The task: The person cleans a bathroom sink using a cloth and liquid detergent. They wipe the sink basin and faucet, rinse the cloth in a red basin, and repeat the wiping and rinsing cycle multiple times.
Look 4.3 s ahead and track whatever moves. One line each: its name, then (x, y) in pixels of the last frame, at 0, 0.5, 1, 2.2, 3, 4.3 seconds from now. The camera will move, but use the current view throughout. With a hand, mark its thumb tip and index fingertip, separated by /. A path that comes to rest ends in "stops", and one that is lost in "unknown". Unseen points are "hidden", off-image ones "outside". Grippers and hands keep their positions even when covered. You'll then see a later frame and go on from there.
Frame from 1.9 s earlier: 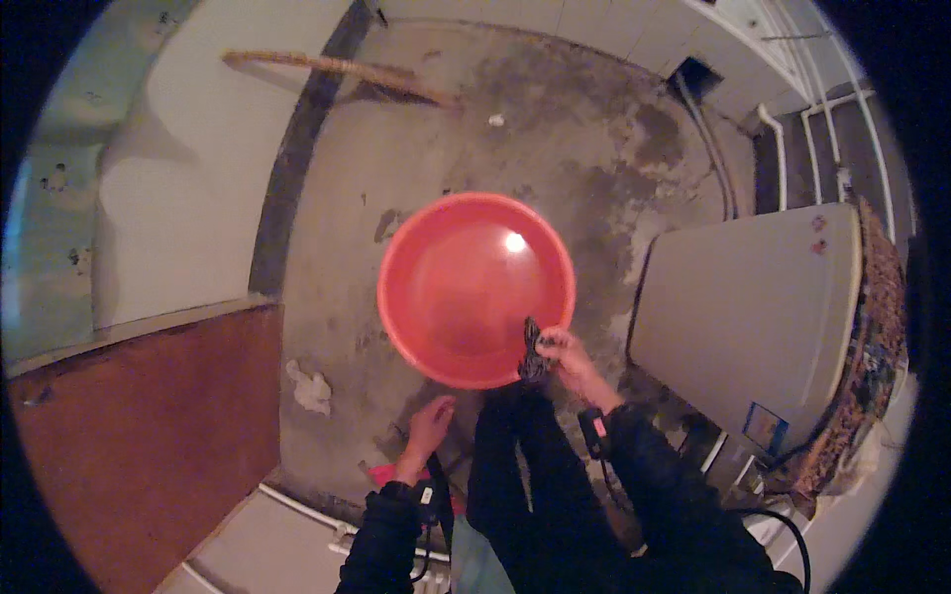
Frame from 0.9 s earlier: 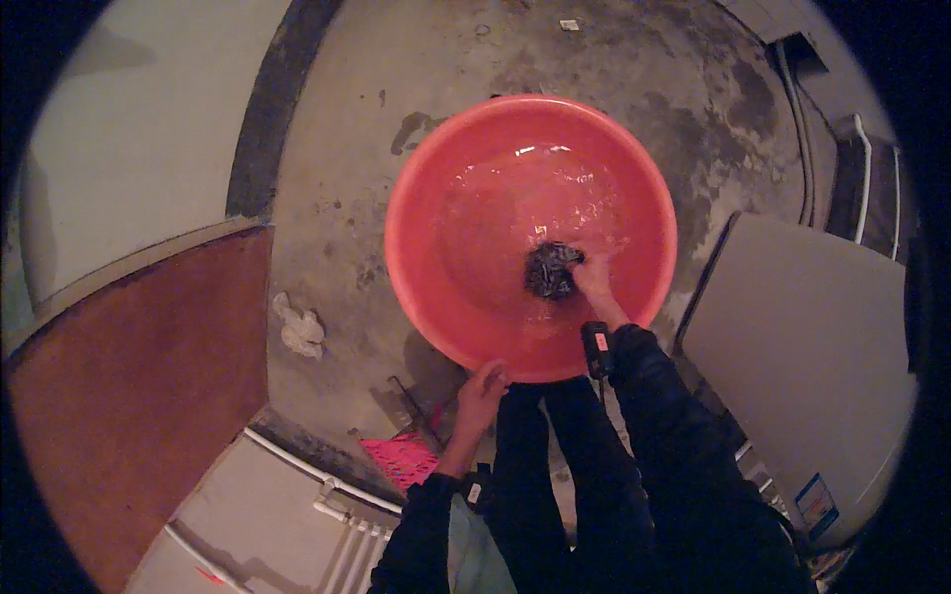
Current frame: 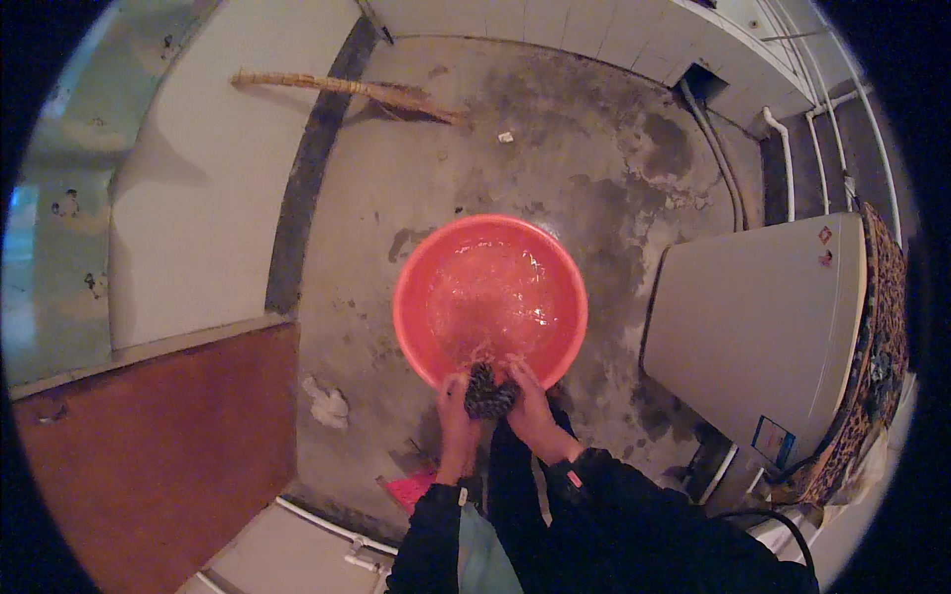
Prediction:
black and white patterned cloth: (489, 394) (457, 405) (455, 416) outside outside outside
left hand: (467, 380)/(471, 377) (438, 379)/(459, 367) (451, 422)/(448, 403) (602, 528)/(610, 521) outside outside
right hand: (507, 373)/(500, 360) (452, 395)/(447, 379) (450, 420)/(451, 377) outside outside outside

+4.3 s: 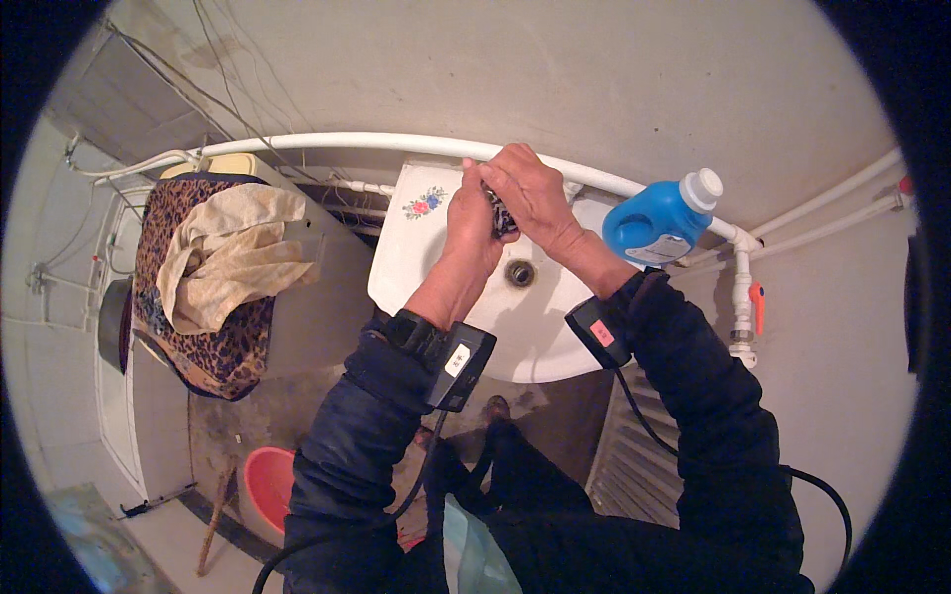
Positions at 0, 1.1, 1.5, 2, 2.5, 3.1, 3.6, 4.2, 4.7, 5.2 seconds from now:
black and white patterned cloth: (501, 215) (557, 317) (526, 264) (538, 261) (484, 315) (556, 287) (518, 326) (525, 317) (526, 288) (520, 276)
left hand: (464, 157)/(498, 176) (448, 321)/(445, 301) (453, 334)/(449, 317) (453, 336)/(450, 318) (453, 335)/(451, 317) (453, 336)/(450, 316) (453, 335)/(451, 304) (438, 307)/(429, 273) stops
right hand: (484, 178)/(488, 175) (550, 320)/(556, 296) (519, 262)/(533, 249) (535, 265)/(538, 251) (479, 308)/(479, 296) (545, 298)/(550, 278) (508, 334)/(500, 319) (522, 322)/(511, 306) (530, 301)/(528, 292) (521, 263)/(533, 257)

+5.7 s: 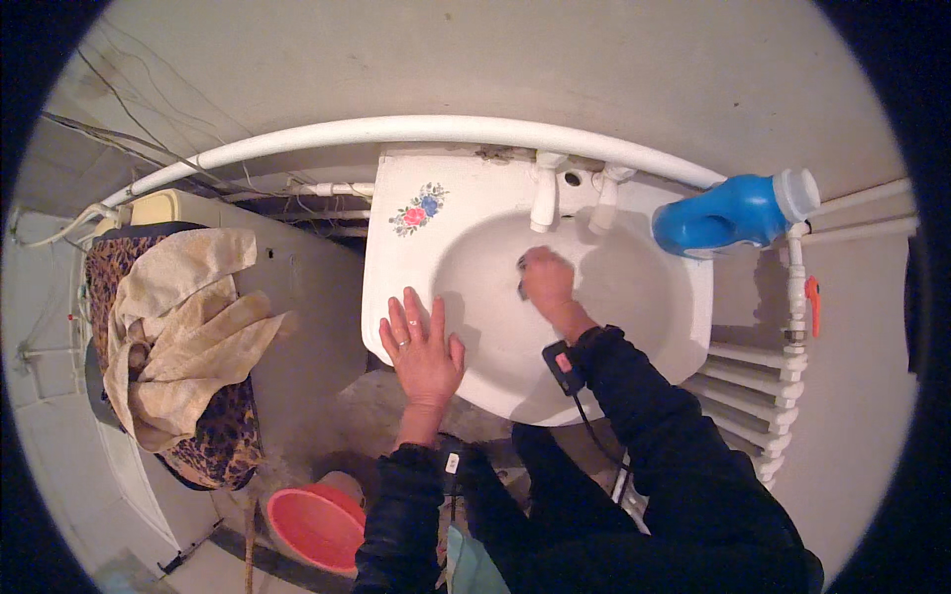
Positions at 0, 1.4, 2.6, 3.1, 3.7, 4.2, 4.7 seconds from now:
black and white patterned cloth: (526, 275) (516, 330) (526, 278) (551, 277) stops
right hand: (529, 273)/(534, 264) (509, 320)/(513, 304) (531, 267)/(533, 260) (542, 259)/(549, 254) (546, 256)/(562, 250) stops

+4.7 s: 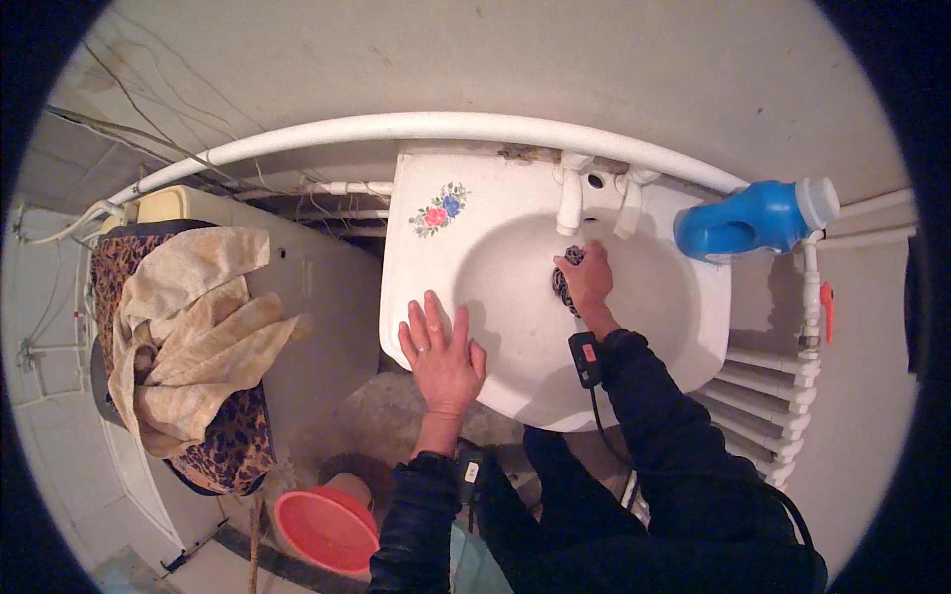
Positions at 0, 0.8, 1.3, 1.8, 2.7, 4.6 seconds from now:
black and white patterned cloth: (566, 281) (639, 301) (521, 323) (515, 336) (545, 252) (559, 355)
right hand: (558, 262)/(583, 252) (623, 293)/(634, 265) (529, 328)/(521, 304) (522, 344)/(508, 319) (538, 272)/(519, 264) (631, 186)/(654, 177)

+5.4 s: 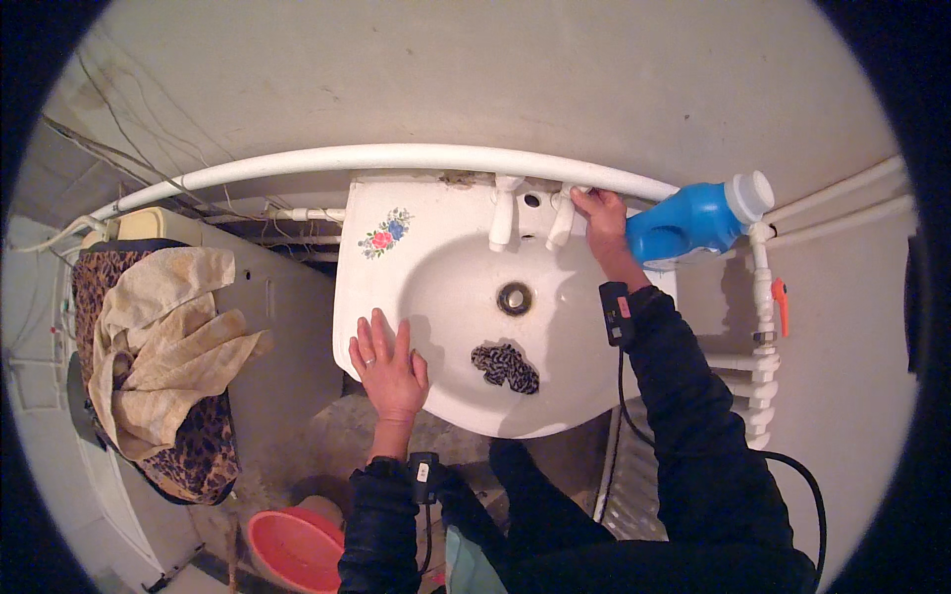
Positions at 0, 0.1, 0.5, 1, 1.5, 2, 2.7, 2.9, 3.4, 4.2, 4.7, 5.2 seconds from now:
black and white patterned cloth: (505, 367) (505, 367) (505, 367) (501, 363) (540, 312) (520, 290) (492, 283) (463, 324) (463, 329) (523, 376) (544, 276) (481, 338)
right hand: (572, 190)/(576, 178) (573, 190)/(576, 176) (567, 184)/(573, 174) (514, 387)/(513, 352) (561, 314)/(557, 312) (544, 293)/(533, 284) (514, 282)/(505, 269) (485, 344)/(471, 328) (484, 364)/(475, 337) (522, 364)/(512, 351) (566, 276)/(566, 255) (488, 358)/(477, 335)

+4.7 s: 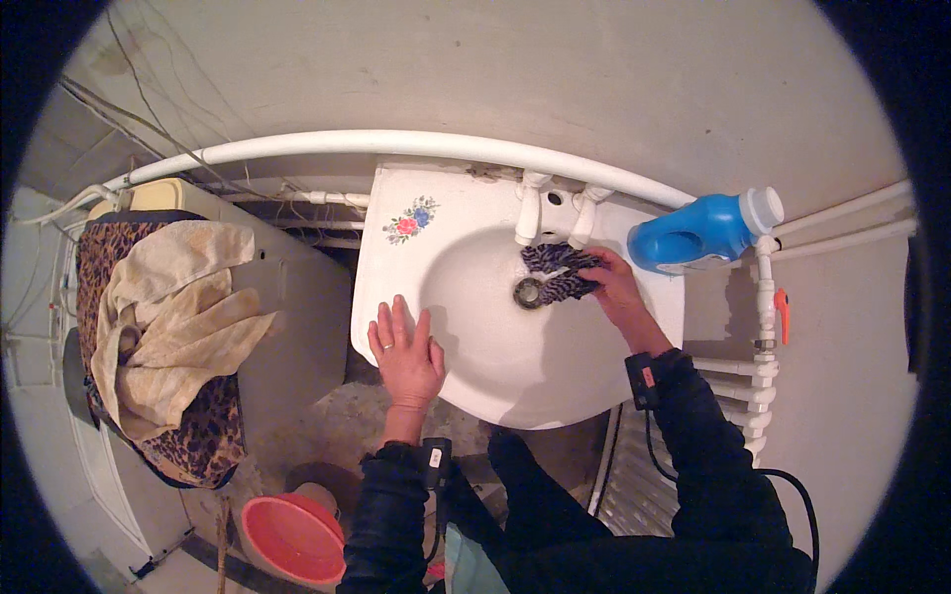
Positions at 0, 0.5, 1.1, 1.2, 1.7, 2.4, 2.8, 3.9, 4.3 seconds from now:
black and white patterned cloth: (562, 272) (498, 329) (527, 290) (545, 284) (483, 348) (558, 333) (533, 333) (523, 297) (523, 297)
right hand: (582, 274)/(582, 253) (503, 349)/(494, 326) (541, 274)/(534, 265) (577, 288)/(565, 275) (494, 361)/(479, 346) (580, 361)/(572, 337) (538, 358)/(535, 324) (578, 281)/(581, 256) (600, 202)/(613, 181)

